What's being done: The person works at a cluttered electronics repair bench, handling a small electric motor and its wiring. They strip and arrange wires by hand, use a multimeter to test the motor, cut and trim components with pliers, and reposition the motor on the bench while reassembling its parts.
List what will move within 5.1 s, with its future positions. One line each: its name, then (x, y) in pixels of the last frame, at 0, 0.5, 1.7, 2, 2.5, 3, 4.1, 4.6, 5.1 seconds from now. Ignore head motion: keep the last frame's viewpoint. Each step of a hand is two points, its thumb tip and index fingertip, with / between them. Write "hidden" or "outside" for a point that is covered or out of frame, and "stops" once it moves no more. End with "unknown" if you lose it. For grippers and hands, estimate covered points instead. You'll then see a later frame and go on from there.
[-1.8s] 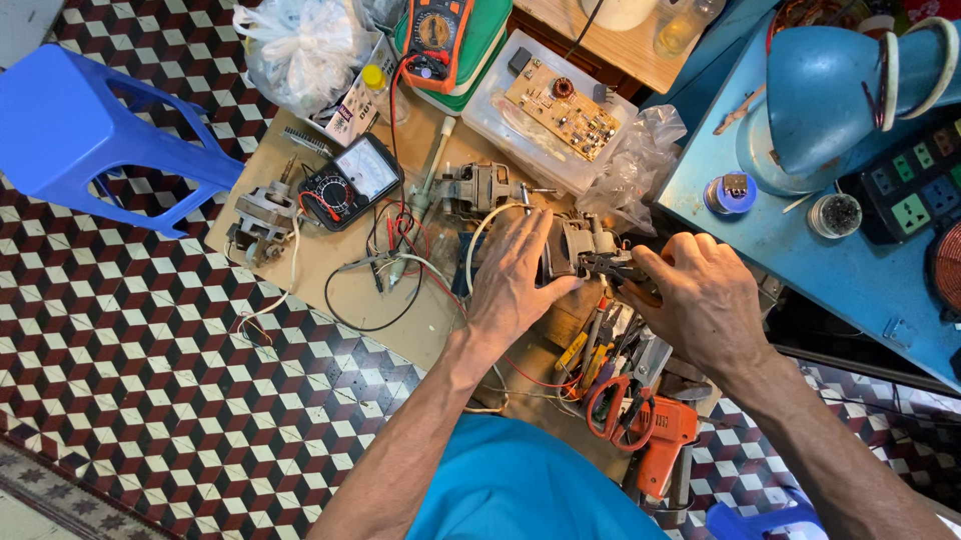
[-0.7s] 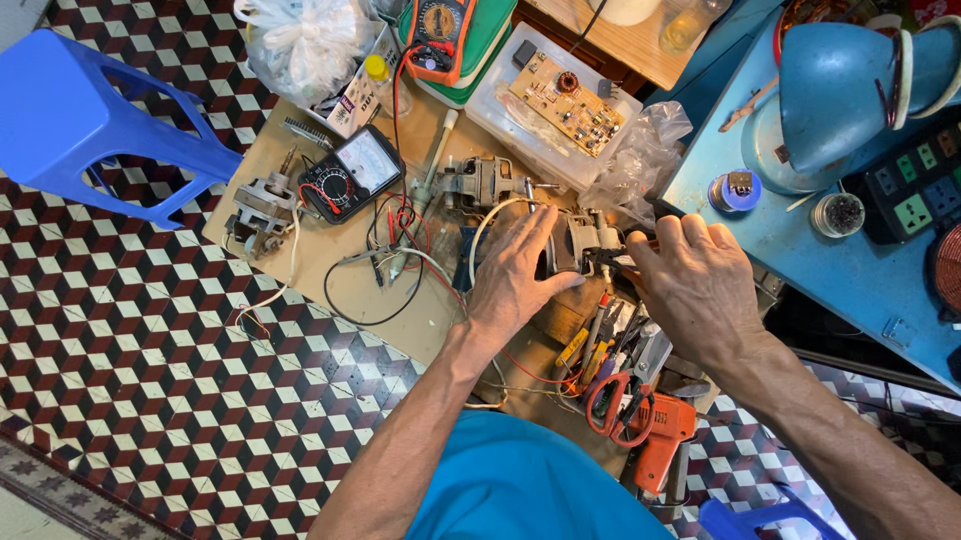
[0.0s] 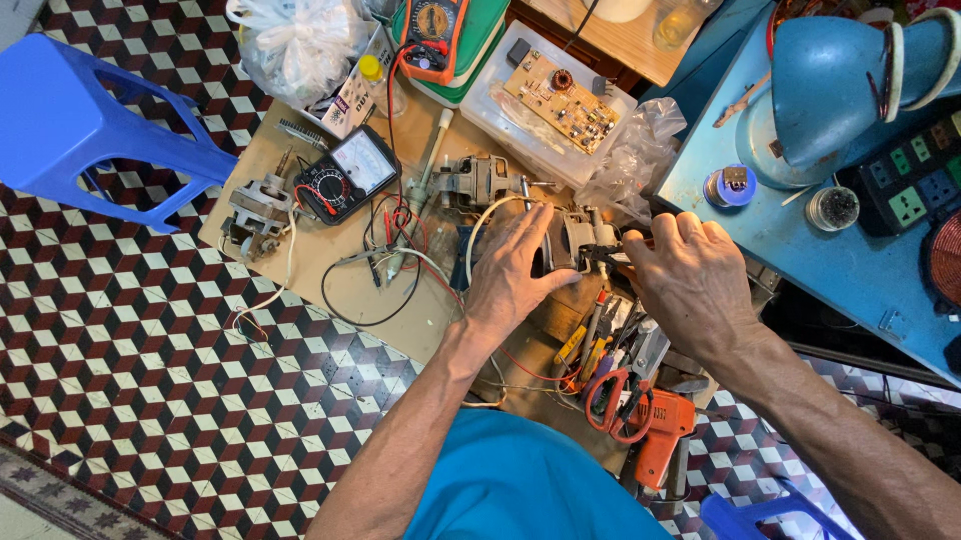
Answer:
orange-handled pliers: (613, 256) (610, 256) (595, 366) (601, 362) (629, 295) (622, 260) (612, 258) (608, 257) (603, 259)
left hand: (573, 279)/(544, 202) (574, 278)/(544, 203) (598, 359)/(604, 355) (603, 362)/(610, 361) (573, 283)/(553, 236) (559, 282)/(538, 209) stops
right hand: (633, 264)/(639, 244) (641, 261)/(650, 249) (579, 393)/(575, 410) (574, 392)/(570, 413) (610, 316)/(625, 289) (617, 286)/(627, 240) (626, 273)/(636, 246) (630, 270)/(639, 256) (639, 275)/(639, 254)

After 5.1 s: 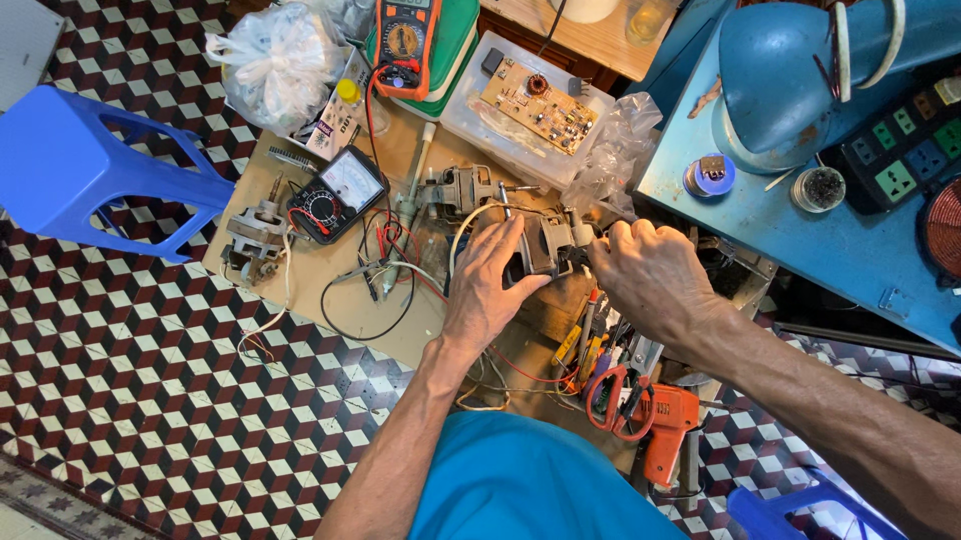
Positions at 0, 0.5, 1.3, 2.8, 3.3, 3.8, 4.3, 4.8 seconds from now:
orange-handled pliers: (583, 256) (634, 307) (638, 367) stops
small electric motor with gearbox and white cable: (544, 243) (548, 246) (550, 253) (549, 257) (564, 249) stops
left hand: (542, 283)/(515, 216) (540, 283)/(514, 216) (531, 296)/(540, 227) (531, 302)/(541, 230) (598, 279)/(602, 269) (593, 273)/(602, 261) (604, 281)/(609, 265) (629, 315)/(625, 307)
right hand: (620, 270)/(619, 249) (626, 324)/(658, 333) (575, 270)/(572, 268) (604, 290)/(599, 285) (617, 294)/(604, 290) (625, 290)/(614, 282) (626, 302)/(630, 301) (678, 348)/(663, 339)

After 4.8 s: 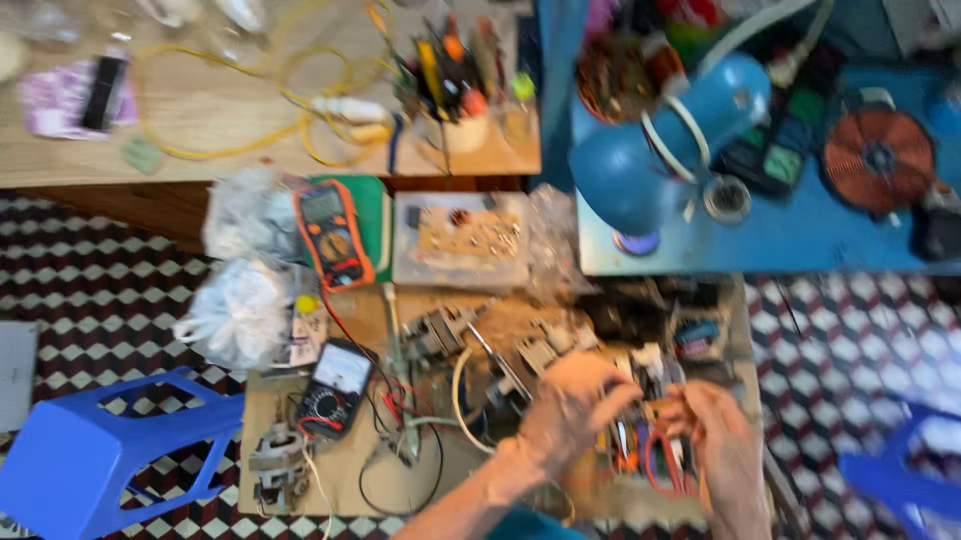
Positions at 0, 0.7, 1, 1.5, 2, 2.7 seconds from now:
left hand: (632, 398)/(625, 391) (521, 287)/(513, 273) (568, 334)/(566, 319) (579, 393)/(576, 364) (586, 403)/(585, 367) (490, 227)/(490, 226)
right hand: (694, 390)/(678, 385) (633, 335)/(629, 322) (642, 353)/(631, 342) (641, 397)/(624, 399) (615, 434)/(611, 427) (643, 367)/(648, 348)

